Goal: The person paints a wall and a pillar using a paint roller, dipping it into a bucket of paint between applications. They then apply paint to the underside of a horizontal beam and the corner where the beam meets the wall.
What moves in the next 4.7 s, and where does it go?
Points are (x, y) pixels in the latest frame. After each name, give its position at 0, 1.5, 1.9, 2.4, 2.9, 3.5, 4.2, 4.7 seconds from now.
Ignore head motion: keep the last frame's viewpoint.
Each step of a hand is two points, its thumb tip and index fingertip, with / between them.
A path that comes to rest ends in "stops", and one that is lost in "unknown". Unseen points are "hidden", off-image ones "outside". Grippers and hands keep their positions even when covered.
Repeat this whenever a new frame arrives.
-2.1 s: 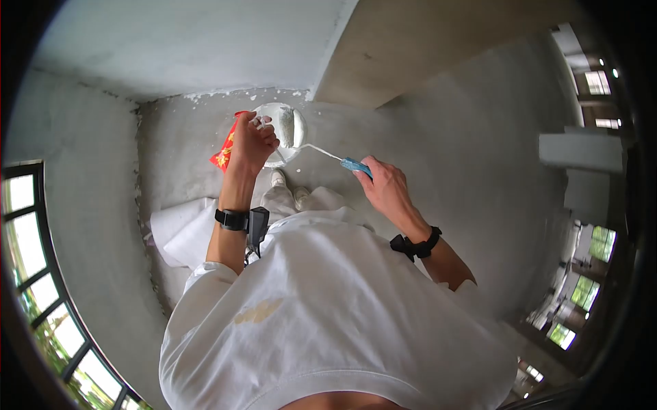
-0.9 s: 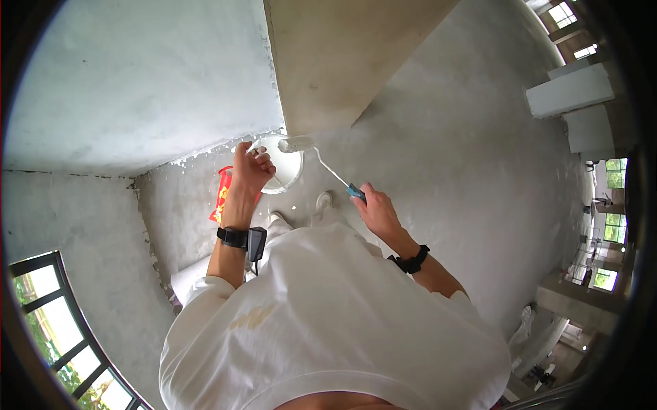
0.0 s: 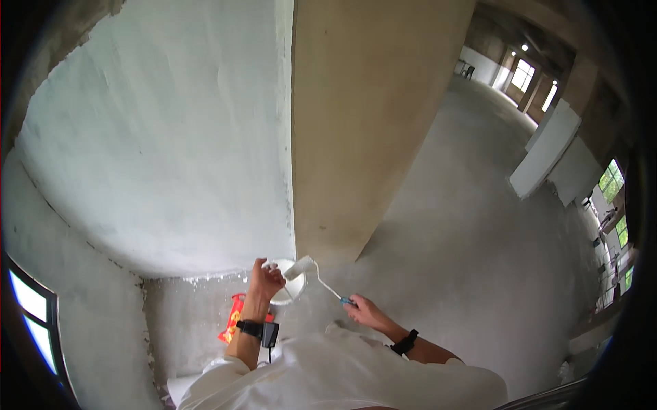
paint roller with blue handle: (319, 280) outside outside outside outside (390, 24) outside (384, 25)
white paint bucket: (286, 283) (221, 326) (239, 323) (235, 315) (237, 325) (228, 318) (232, 329) (227, 333)
left hand: (265, 259)/(272, 267) (190, 317)/(201, 323) (202, 314)/(213, 319) (202, 308)/(214, 312) (204, 316)/(214, 321) (199, 307)/(209, 314) (198, 320)/(208, 325) (194, 324)/(205, 329)
right hand: (346, 304)/(349, 306) outside (425, 0)/(422, 9) (419, 3)/(415, 12) (401, 18)/(398, 30) (394, 62)/(393, 75) (399, 11)/(396, 24) (387, 61)/(384, 73)

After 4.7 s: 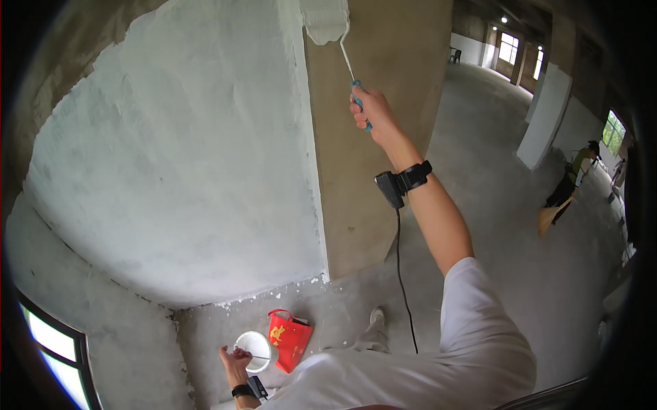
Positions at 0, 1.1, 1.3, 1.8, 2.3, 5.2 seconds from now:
paint roller with blue handle: (345, 53) (368, 9) (366, 34) (371, 87) (375, 3) hidden
right hand: (354, 88)/(354, 101) (370, 18)/(368, 31) (373, 62)/(372, 75) (380, 119)/(380, 132) (380, 26)/(379, 38) unknown

